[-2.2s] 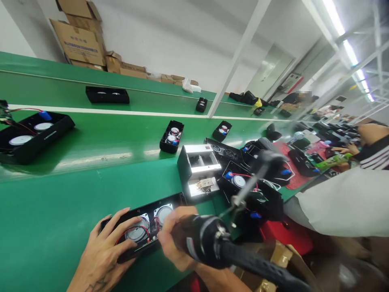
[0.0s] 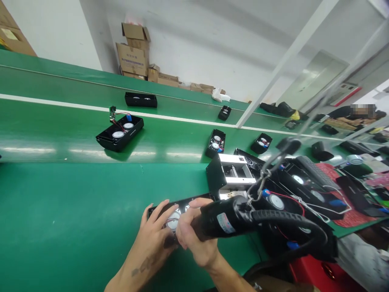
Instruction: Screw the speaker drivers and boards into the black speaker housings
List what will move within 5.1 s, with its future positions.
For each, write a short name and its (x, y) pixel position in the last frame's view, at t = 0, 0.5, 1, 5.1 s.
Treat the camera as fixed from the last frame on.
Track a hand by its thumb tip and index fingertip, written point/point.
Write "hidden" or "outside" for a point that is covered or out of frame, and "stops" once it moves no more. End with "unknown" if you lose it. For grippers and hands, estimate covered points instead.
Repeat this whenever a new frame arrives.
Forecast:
black electric screwdriver: hidden (232, 218) (238, 216) (253, 193)
black speaker housing: (179, 217) (181, 217) (190, 213) (117, 129)
black speaker housing: (120, 132) (120, 132) (120, 132) (166, 133)
left hand: (173, 233)/(179, 228) (169, 247)/(175, 233) (173, 232)/(180, 232) (162, 149)/(162, 144)

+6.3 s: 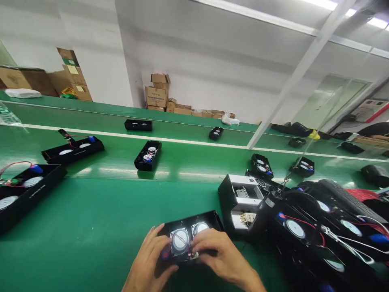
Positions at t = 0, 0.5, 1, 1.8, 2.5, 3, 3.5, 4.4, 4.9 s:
black electric screwdriver: (265, 214) (265, 214) (265, 214) (265, 214) (265, 214) (266, 209) (336, 234) (234, 239) (215, 245)
black speaker housing: (188, 237) (189, 238) (189, 239) (189, 224) (191, 226) (189, 238) (188, 239) (195, 240) (193, 239)
left hand: (170, 261)/(169, 241) (171, 262)/(178, 251) (177, 259)/(183, 258) (182, 239)/(168, 232) (183, 243)/(171, 238) (178, 253)/(177, 260) (177, 253)/(177, 258) (187, 253)/(190, 255) (187, 252)/(195, 245)
right hand: (201, 260)/(191, 252) (198, 255)/(198, 262) (203, 264)/(199, 269) (188, 237)/(182, 233) (182, 241)/(179, 236) (252, 219)/(280, 208) (280, 215)/(293, 210) (197, 242)/(206, 228) (183, 247)/(193, 244)

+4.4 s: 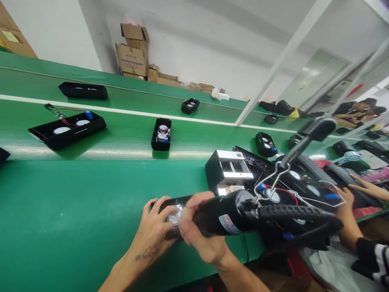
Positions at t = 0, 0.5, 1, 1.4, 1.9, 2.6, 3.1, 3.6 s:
black electric screwdriver: (222, 215) (201, 222) (248, 198) (277, 184) (259, 213) (258, 212) (313, 234) (269, 220)
black speaker housing: (181, 214) (178, 212) (191, 216) (192, 218) (195, 214) (193, 213) (217, 211) (208, 213)
left hand: (174, 227)/(177, 227) (173, 225)/(181, 218) (167, 229)/(166, 228) (188, 229)/(189, 225) (190, 225)/(191, 231) (191, 228)/(190, 232) (200, 226)/(203, 230) (190, 225)/(194, 218)
right hand: (181, 223)/(191, 208) (166, 228)/(177, 224) unknown

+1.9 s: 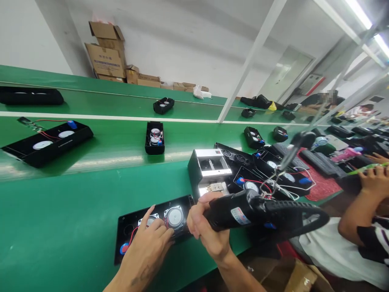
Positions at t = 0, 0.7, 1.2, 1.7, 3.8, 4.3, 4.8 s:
black electric screwdriver: (231, 211) (231, 209) (278, 226) (243, 216) (223, 185) stops
black speaker housing: (155, 226) (156, 225) (164, 224) (164, 225) (144, 132) stops
black speaker housing: (51, 142) (51, 142) (51, 142) (51, 142) (68, 132) (87, 227) (153, 237)
left hand: (170, 233)/(172, 238) (172, 235)/(171, 239) (177, 233)/(181, 236) (168, 232)/(174, 224) (74, 155)/(79, 154) (133, 231)/(142, 226) unknown
right hand: (197, 213)/(202, 203) (198, 212)/(204, 202) (231, 223)/(238, 216) (208, 216)/(213, 207) unknown

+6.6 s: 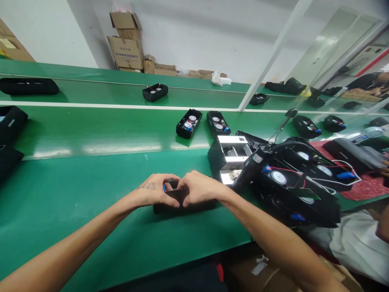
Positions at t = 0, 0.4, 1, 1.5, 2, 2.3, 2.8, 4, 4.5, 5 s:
black electric screwdriver: (250, 169) (250, 169) (250, 169) (250, 169) (251, 165) (275, 181) (277, 161) hidden hidden (214, 203)
black speaker housing: (184, 196) (184, 197) (184, 197) (188, 196) (188, 211) (183, 207) (186, 200) (183, 198) stops
left hand: (177, 206)/(180, 185) (177, 206)/(180, 187) (178, 208)/(179, 194) (177, 211)/(181, 200) (167, 224)/(176, 226) (172, 219)/(176, 219) (174, 214)/(177, 211) (178, 213)/(179, 215) (176, 212)/(180, 216) (176, 212)/(177, 216)
right hand: (185, 207)/(181, 200) (184, 209)/(181, 203) (185, 209)/(181, 204) (186, 213)/(179, 210) (237, 177)/(245, 169) (255, 180)/(261, 174) (246, 164)/(257, 154) unknown

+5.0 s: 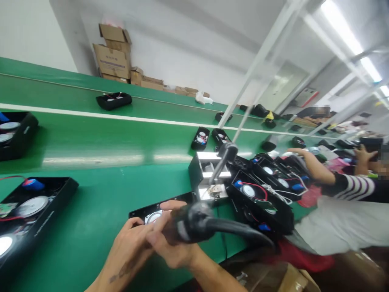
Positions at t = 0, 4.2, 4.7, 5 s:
black electric screwdriver: (188, 224) (222, 186) stops
black speaker housing: (163, 215) (166, 142) stops
black speaker housing: (15, 134) (150, 239) (148, 228) (145, 232)
left hand: (152, 235)/(153, 239) (138, 247)/(146, 244) (134, 255)/(146, 239) (135, 253)/(150, 244)
right hand: (156, 233)/(167, 210) (169, 224)/(157, 218) (166, 244)/(162, 252) (165, 250)/(163, 260)

